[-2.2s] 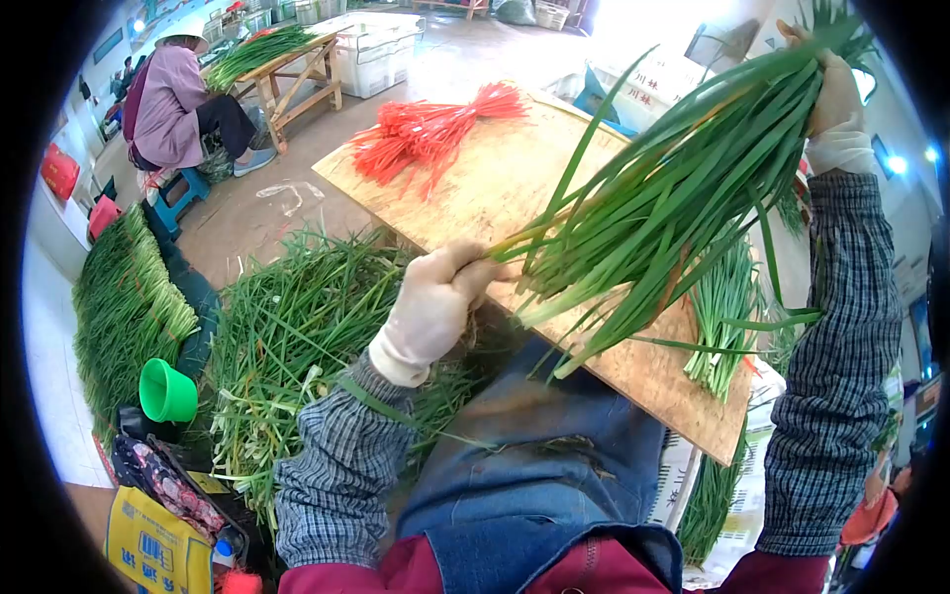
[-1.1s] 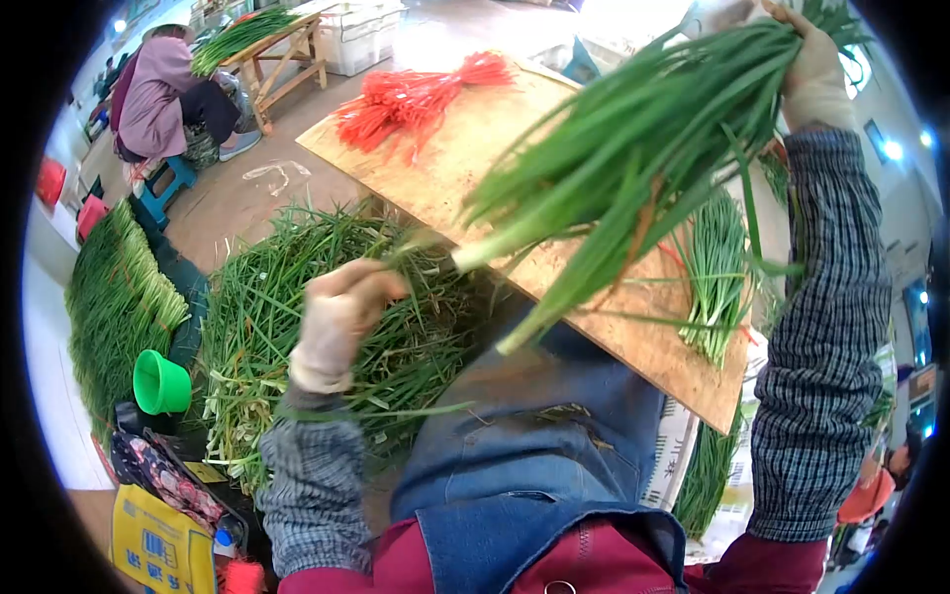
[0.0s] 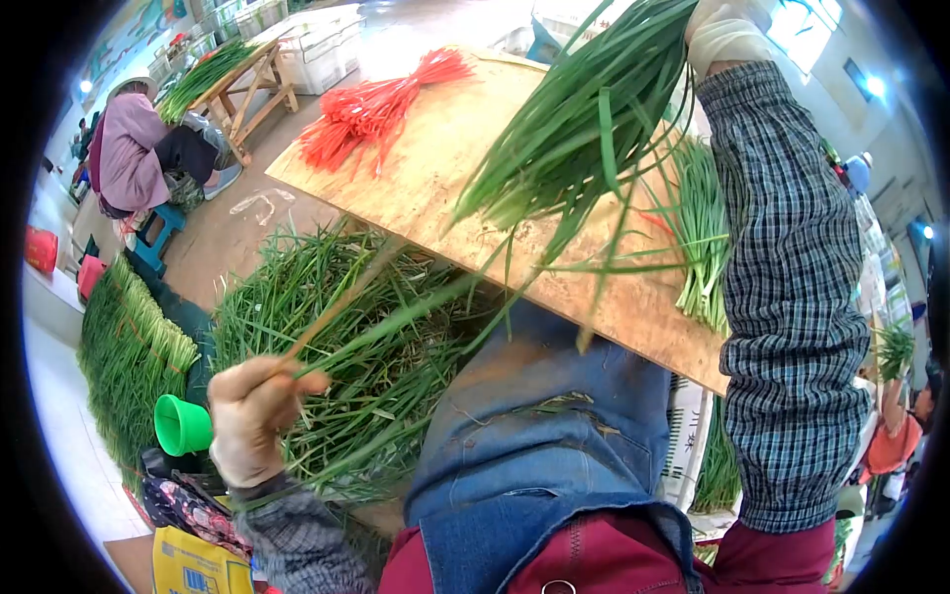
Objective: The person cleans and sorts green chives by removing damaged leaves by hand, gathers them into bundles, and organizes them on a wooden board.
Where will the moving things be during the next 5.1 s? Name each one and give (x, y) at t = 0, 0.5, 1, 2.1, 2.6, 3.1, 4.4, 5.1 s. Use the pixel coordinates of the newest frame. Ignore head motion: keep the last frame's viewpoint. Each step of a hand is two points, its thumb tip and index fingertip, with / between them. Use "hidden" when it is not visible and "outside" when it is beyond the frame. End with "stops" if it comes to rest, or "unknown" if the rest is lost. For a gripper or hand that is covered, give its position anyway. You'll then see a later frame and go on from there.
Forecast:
large bunch of unsorted green chives: (586, 111) (580, 116) (576, 125) hidden (587, 131) (563, 119) (567, 209) (550, 229)
left hand: (283, 379)/(299, 372) (485, 306)/(459, 243) (332, 345)/(337, 343) unknown

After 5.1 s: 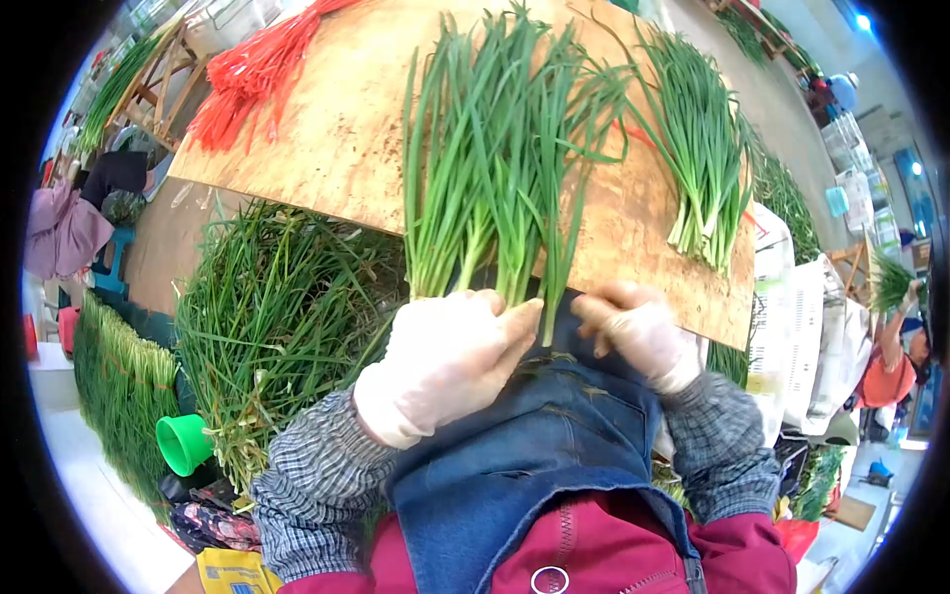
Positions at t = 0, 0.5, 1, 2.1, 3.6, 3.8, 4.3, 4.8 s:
large bunch of unsorted green chives: (487, 163) (468, 145) stops
small bundle of cleaned green chives: hidden (562, 260) (556, 265) (540, 262) (567, 257) (567, 256) (536, 239) (547, 255)
left hand: (507, 330)/(514, 302) (537, 306)/(523, 295) (552, 300)/(545, 305) (507, 302)/(513, 313) (471, 317)/(472, 311) (463, 341)/(474, 339) (276, 428)/(275, 422) (487, 336)/(492, 341)
right hand: (580, 297)/(582, 305) (558, 324)/(550, 321) (570, 321)/(563, 320) (529, 305)/(513, 297) (551, 307)/(524, 302) (537, 297)/(518, 298) (496, 273)/(478, 272) (513, 307)/(492, 309)

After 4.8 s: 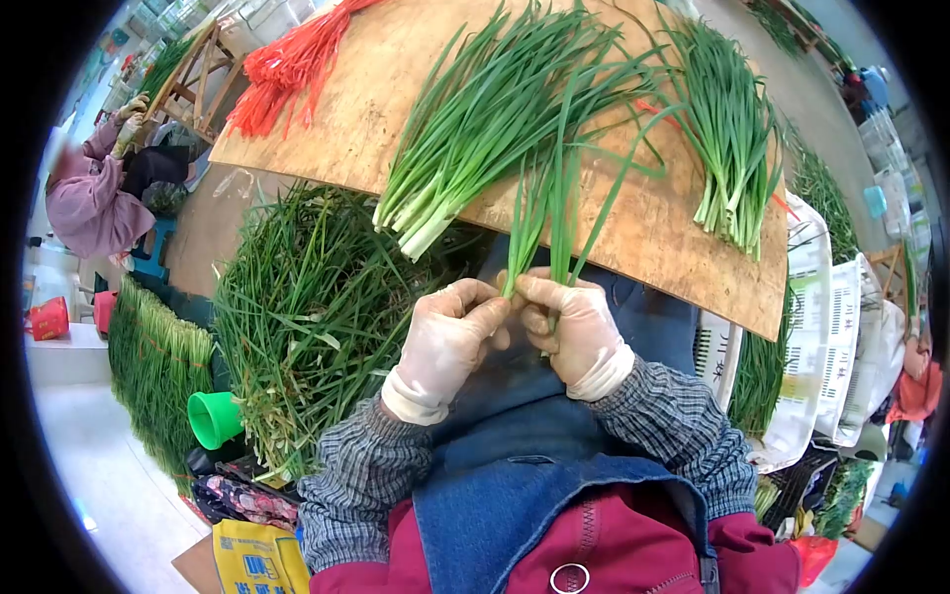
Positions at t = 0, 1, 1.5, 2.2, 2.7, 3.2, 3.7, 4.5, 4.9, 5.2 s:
large bunch of unsorted green chives: (482, 126) (482, 126) (482, 126) (482, 126) (482, 126) (482, 126) (482, 126) (475, 102) (492, 101) (489, 112)
small bundle of cleaned green chives: (561, 223) (554, 212) (570, 209) (564, 209) (587, 208) (601, 207) (590, 209) (631, 182) (585, 170) (560, 178)
left hand: (500, 301)/(507, 308) (412, 312)/(424, 312) (420, 251)/(405, 248) (528, 264)/(529, 269) (467, 248)/(476, 262) (540, 257)/(549, 261) (546, 296)/(549, 301) (440, 219)/(431, 189) (454, 215)/(460, 224) (479, 253)/(472, 258)
right hand: (527, 273)/(508, 277) (514, 258)/(506, 249) (552, 235)/(530, 240) (543, 242)/(537, 250) (597, 239)/(562, 240) (616, 247)/(579, 244) (568, 260)/(561, 266) (623, 220)/(581, 219) (543, 212)/(530, 217) (508, 224)/(509, 226)

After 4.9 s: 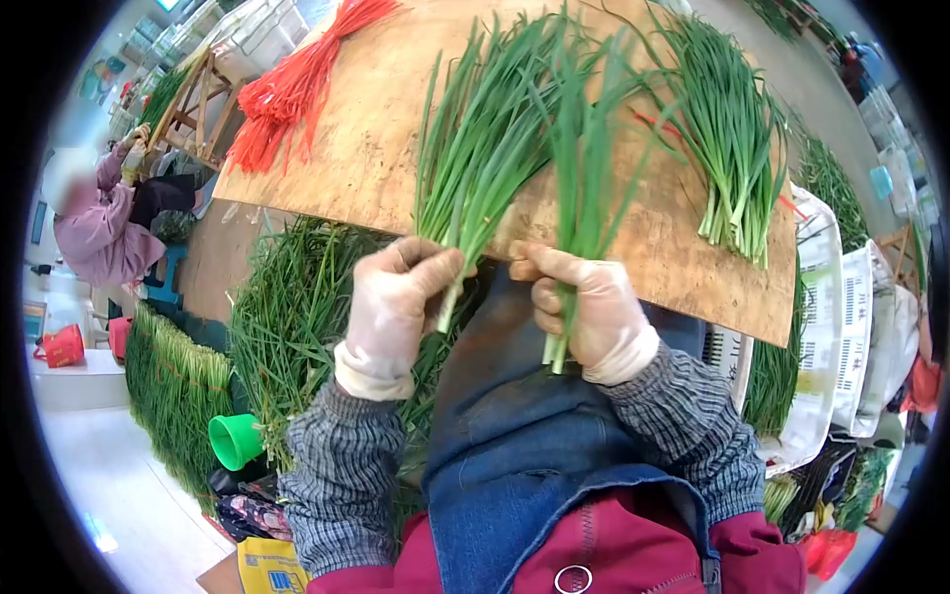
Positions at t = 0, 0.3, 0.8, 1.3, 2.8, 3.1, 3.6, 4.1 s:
large bunch of unsorted green chives: (482, 137) (481, 150) (491, 181) stops
small bundle of cleaned green chives: (582, 200) (557, 210) (578, 207) (592, 218) (581, 236) (592, 236) (606, 228) (575, 206)
left hand: (453, 257)/(460, 263) (480, 291)/(475, 296) (306, 386)/(322, 388) (506, 228)/(517, 221) (546, 355)/(536, 352) (536, 330)/(532, 334) (414, 353)/(409, 363) (551, 335)/(544, 314)
right hand: (541, 247)/(529, 251) (507, 261)/(508, 263) (546, 263)/(542, 253) (575, 282)/(557, 272) (561, 286)/(550, 283) (560, 289)/(550, 293) (597, 258)/(578, 264) (558, 256)/(558, 263)

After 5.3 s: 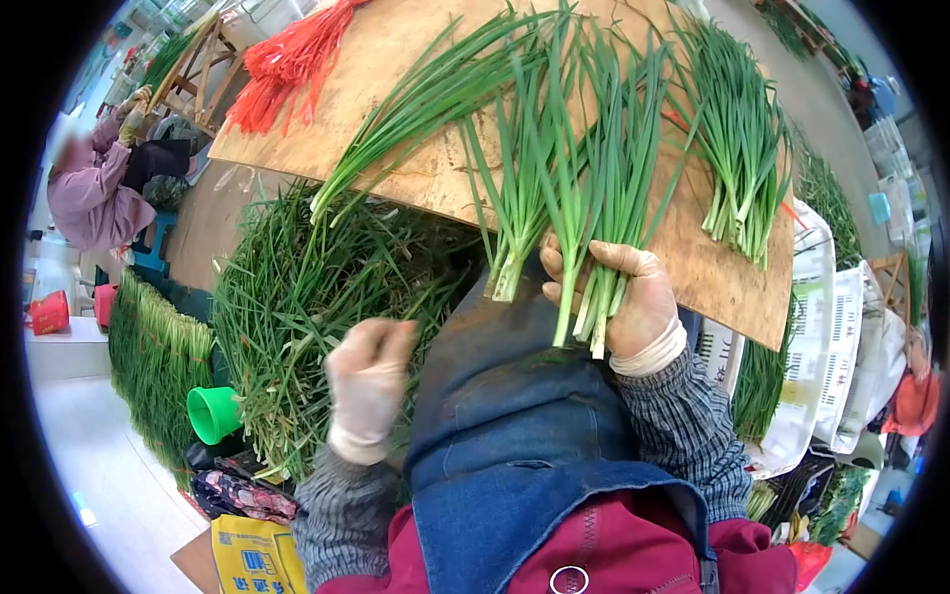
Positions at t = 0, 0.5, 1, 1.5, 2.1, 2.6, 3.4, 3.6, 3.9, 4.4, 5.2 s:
small bundle of cleaned green chives: (612, 186) (614, 188) (622, 192) (601, 192) (598, 185) (615, 182) (597, 171) (569, 179) (574, 175) (648, 161) (634, 183)
left hand: (404, 323)/(407, 331) (508, 277)/(499, 286) (519, 267)/(519, 276) (533, 263)/(531, 269) (362, 356)/(373, 364) (502, 293)/(502, 294) (348, 336)/(361, 351) (369, 341)/(373, 352) (519, 279)/(514, 271) (542, 277)/(526, 246) (498, 242)/(507, 253)
right hand: (601, 241)/(567, 231) (576, 235)/(570, 244) (574, 251)/(569, 262) (555, 244)/(550, 256) (569, 234)/(565, 246) (601, 236)/(595, 248) (576, 217)/(567, 231) (548, 235)/(534, 242) (549, 228)/(543, 238) (619, 208)/(607, 211) (589, 232)/(584, 242)

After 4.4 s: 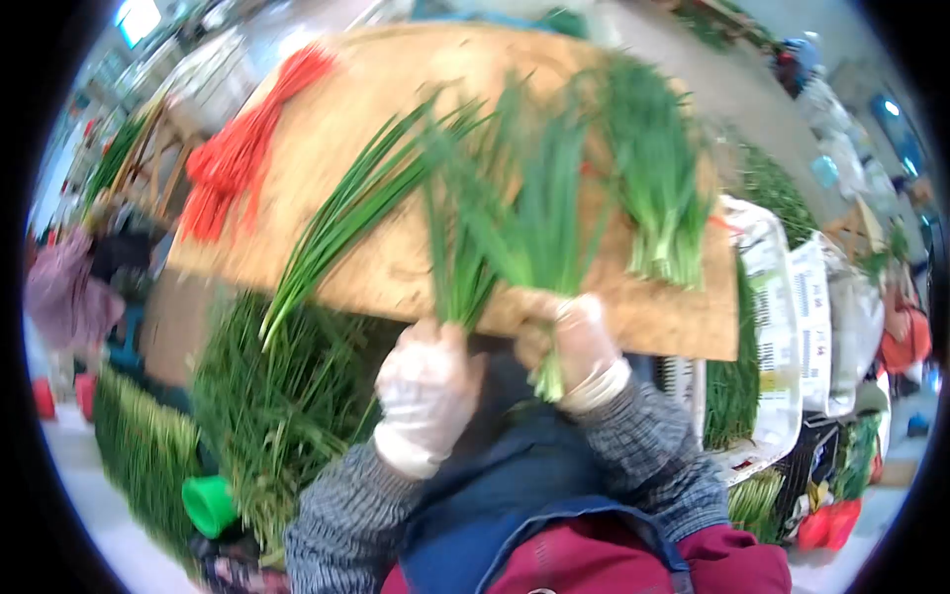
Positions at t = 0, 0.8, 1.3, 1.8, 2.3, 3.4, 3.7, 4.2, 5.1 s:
small bundle of cleaned green chives: (546, 238) (540, 259) (533, 272) (503, 272) (520, 283) (536, 281) (503, 288) (505, 279) (495, 250)
left hand: (473, 357)/(452, 335) (425, 338)/(436, 344) (330, 425)/(322, 417) (467, 348)/(460, 351) (454, 347)/(461, 352) (448, 373)/(452, 369) (470, 371)/(472, 373) (321, 443)/(332, 442) (319, 369)/(314, 352)
right hand: (524, 290)/(515, 294) (504, 314)/(502, 323) (501, 327)/(492, 333) (478, 345)/(475, 352) (494, 344)/(484, 344) (524, 333)/(521, 342) (484, 351)/(481, 357) (467, 337)/(464, 340) (499, 308)/(475, 298)

